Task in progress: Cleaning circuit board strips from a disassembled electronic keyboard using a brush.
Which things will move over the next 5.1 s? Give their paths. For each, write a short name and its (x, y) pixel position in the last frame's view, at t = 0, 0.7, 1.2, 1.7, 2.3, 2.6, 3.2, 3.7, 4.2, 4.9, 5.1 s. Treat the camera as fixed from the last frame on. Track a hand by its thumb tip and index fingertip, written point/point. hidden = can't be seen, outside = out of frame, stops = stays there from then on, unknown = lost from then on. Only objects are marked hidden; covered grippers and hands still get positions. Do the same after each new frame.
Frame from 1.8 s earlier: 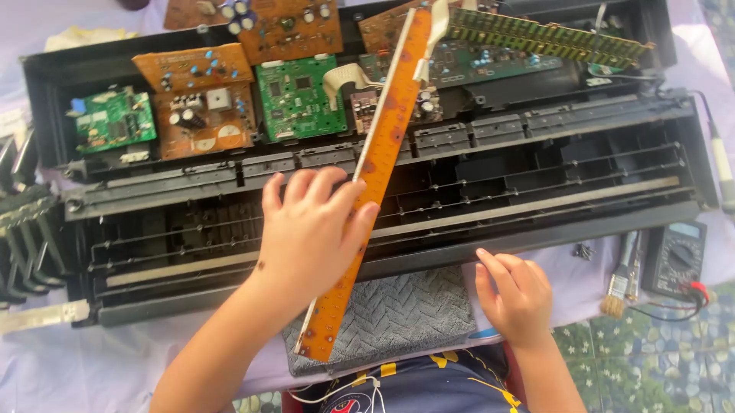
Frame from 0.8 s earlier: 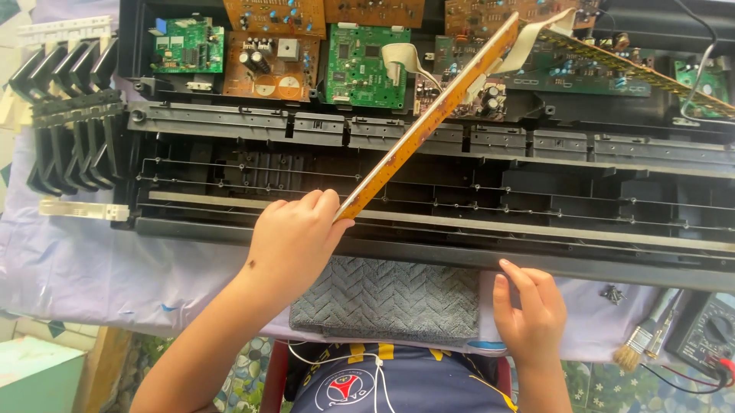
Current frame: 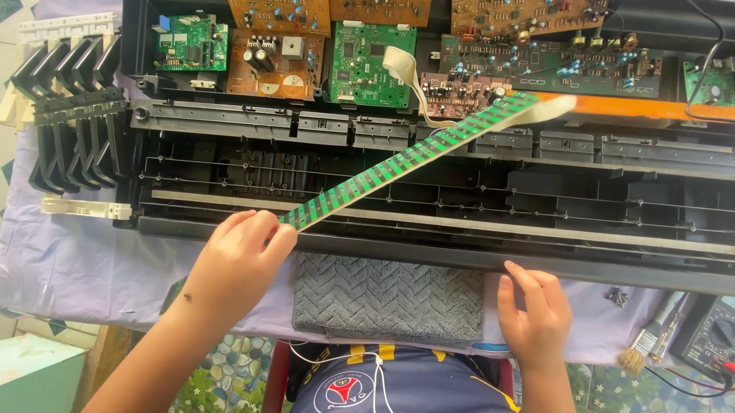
long bright green circuit board strip: (377, 178) (344, 199) (331, 183) (331, 178) (346, 175) (342, 176) (337, 176) (336, 176) (322, 174) (306, 183) (305, 182)
dark green circuit board strip: (655, 109) (593, 117) stops
left hand: (266, 229)/(275, 248) (263, 221)/(265, 236) (298, 223)/(282, 193) (292, 203)/(279, 158) (291, 192)/(275, 155) (291, 192)/(276, 156) (290, 191)/(275, 155) (288, 193)/(269, 153) (275, 187)/(251, 152) (260, 167)/(255, 162) (260, 168)/(255, 161)
right hand: (508, 277)/(510, 266) (540, 191)/(551, 166) (494, 183)/(482, 140) (504, 181)/(492, 153) (462, 196)/(480, 170) (401, 239)/(425, 187) (411, 222)/(424, 191) (494, 221)/(524, 182) (471, 232)/(502, 191) (467, 233)/(479, 208) (467, 232)/(477, 209)

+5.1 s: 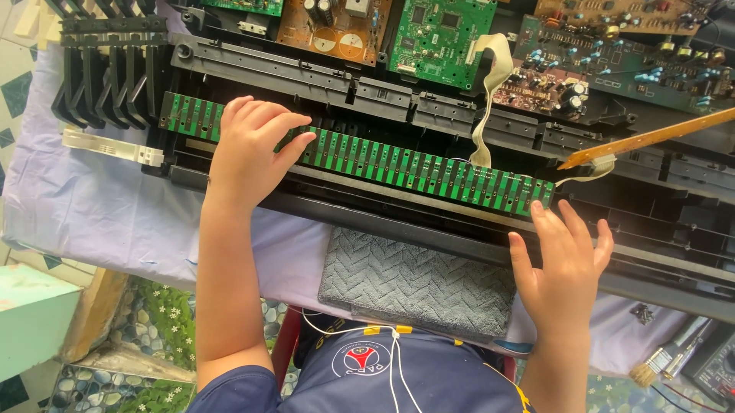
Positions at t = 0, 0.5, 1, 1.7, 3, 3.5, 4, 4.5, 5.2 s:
dark green circuit board strip: (660, 135) (660, 135) (704, 137) outside (728, 242) (715, 223) (710, 228) (709, 226) (709, 219)
left hand: (310, 133)/(306, 125) (313, 131)/(306, 125) (313, 130)/(307, 125) (309, 127)/(307, 122) (302, 119)/(306, 126) (297, 114)/(303, 120) (394, 184)/(390, 151) (388, 191)/(394, 157) (389, 177)/(397, 153)
right hand: (516, 233)/(532, 211) (599, 192)/(610, 177) (641, 149)/(638, 158) (686, 169)/(665, 163) (648, 234)/(609, 224) (631, 215)/(600, 210) (602, 230)/(592, 218) (604, 227)/(602, 208) (601, 226)/(598, 214)

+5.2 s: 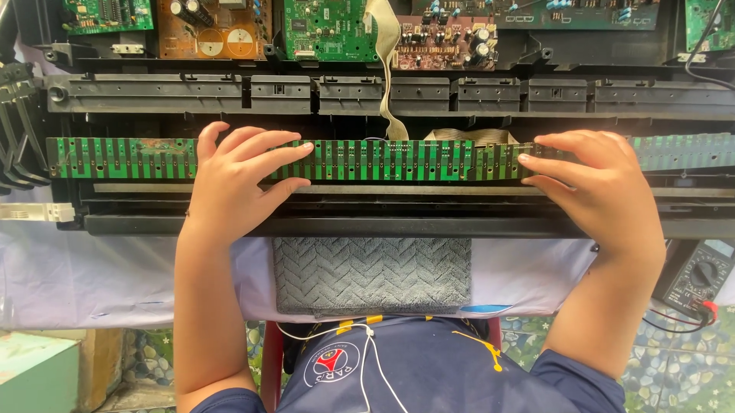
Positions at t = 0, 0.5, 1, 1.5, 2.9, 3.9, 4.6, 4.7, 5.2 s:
dark green circuit board strip: (609, 156) (597, 157) (523, 177) (523, 177) (523, 177) (583, 172) (625, 179) (631, 179) (598, 191)
left hand: (306, 177)/(306, 151) (307, 180)/(304, 151) (309, 182)/(307, 154) (304, 168)/(294, 153) (294, 165)/(285, 147) (285, 161)/(273, 135) (274, 156)/(279, 139) stops
right hand: (534, 175)/(527, 164) (534, 180)/(525, 171) (407, 198)/(400, 176) (412, 184)/(401, 172) (419, 157)/(418, 159) (534, 154)/(555, 130) (557, 179)/(560, 139) (558, 171)/(561, 133) (532, 144)/(542, 109)

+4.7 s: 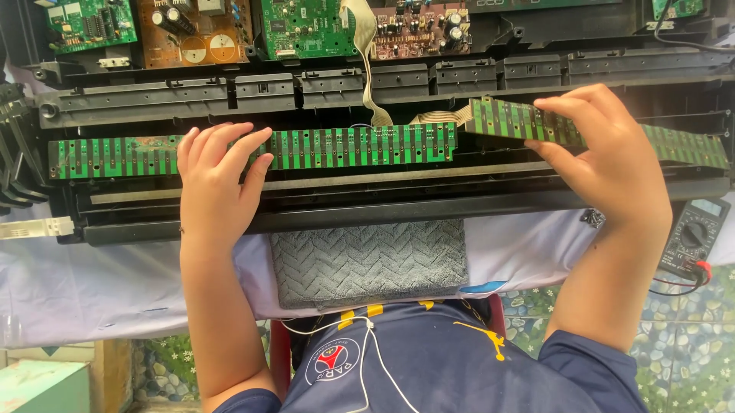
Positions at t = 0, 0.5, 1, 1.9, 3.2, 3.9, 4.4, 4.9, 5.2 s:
long bright green circuit board strip: (255, 151) (247, 154) (240, 150) (252, 151) stops
dark green circuit board strip: (597, 133) (563, 142) (389, 238) (448, 217) (383, 165) (340, 156) (361, 148) (372, 135) (379, 132)
paintbrush with dark handle: (623, 245) (623, 245) (623, 245) (623, 245) (637, 228) (642, 251) (421, 201) (465, 107) (463, 158)
left hand: (263, 154)/(266, 135) (263, 156)/(269, 138) (262, 153)/(267, 144) (376, 237)/(375, 182) (356, 198)/(394, 202) (341, 197)/(384, 204) (356, 198)/(387, 215) (365, 199)/(384, 231) (365, 197)/(385, 233)
right hand: (539, 143)/(538, 105) (509, 118)/(515, 83) (437, 175)/(449, 145) (478, 138)/(496, 122) (624, 237)/(647, 237) (648, 219)/(619, 247) (417, 226)/(398, 191) (461, 134)/(460, 123) (473, 198)/(454, 181)

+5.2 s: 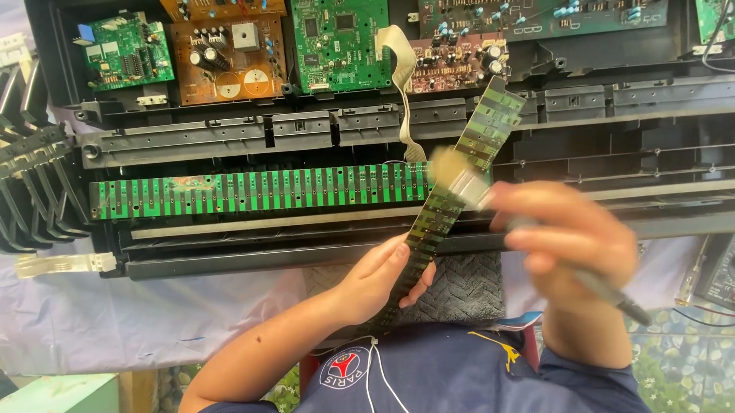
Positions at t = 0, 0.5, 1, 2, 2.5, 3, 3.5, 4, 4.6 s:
dark green circuit board strip: (444, 204) (448, 205) (436, 224) (429, 207) (421, 210) (427, 204) (420, 215) (404, 223) (399, 232)
paintbrush with dark handle: (531, 229) (591, 182) (558, 217) (494, 305) (466, 296) (461, 361) (443, 348) (439, 337) (415, 398)
left hand: (411, 244)/(429, 278) (416, 246)/(435, 278) (415, 250)/(435, 283) (397, 241)/(432, 222) (392, 238)/(424, 213) (388, 234)/(410, 205) (397, 239)/(415, 208) (377, 229)/(415, 208) (376, 232)/(409, 222)
right hand: (537, 265)/(511, 239) (593, 212)/(573, 193) (520, 241)/(505, 213) (466, 313)/(448, 294) (447, 294)/(433, 283) (446, 367)/(426, 365) (443, 381)/(420, 344) (425, 363)/(412, 344) outside/(407, 408)

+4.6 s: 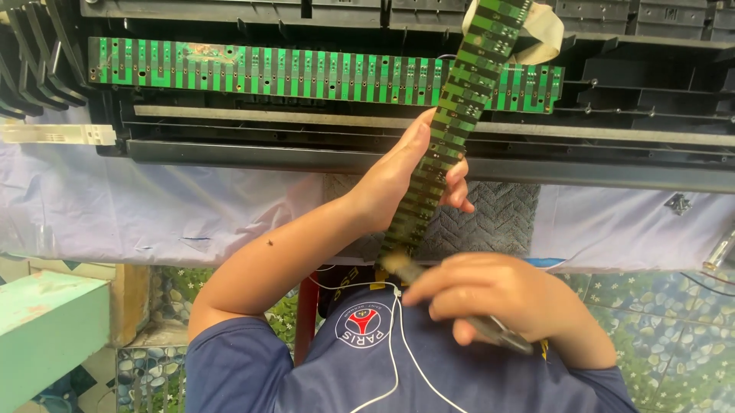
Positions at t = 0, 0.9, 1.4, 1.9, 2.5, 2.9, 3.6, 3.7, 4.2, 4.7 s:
dark green circuit board strip: (450, 132) (445, 139) (444, 139) (449, 138) (445, 149) (439, 170) (433, 176) stops
paintbrush with dark handle: (454, 301) (451, 291) (477, 254) (493, 244) (487, 274) (463, 275) (461, 252) (474, 246) (473, 249) (483, 252)
left hand: (427, 124)/(461, 125) (428, 121)/(459, 128) (429, 121)/(457, 127) (429, 124)/(456, 116) (432, 128)/(464, 128) (431, 128)/(464, 129) (429, 130)/(463, 128) (431, 129)/(469, 125) (428, 125)/(464, 136) (430, 126)/(454, 141)
right hand: (454, 337)/(435, 315) (450, 321)/(420, 300) (449, 272)/(442, 261) (482, 262)/(461, 267) (485, 297)/(457, 293) (481, 344)/(456, 318) (418, 290)/(427, 290) (423, 307)/(447, 296) (426, 330)/(454, 298) (437, 331)/(463, 305)

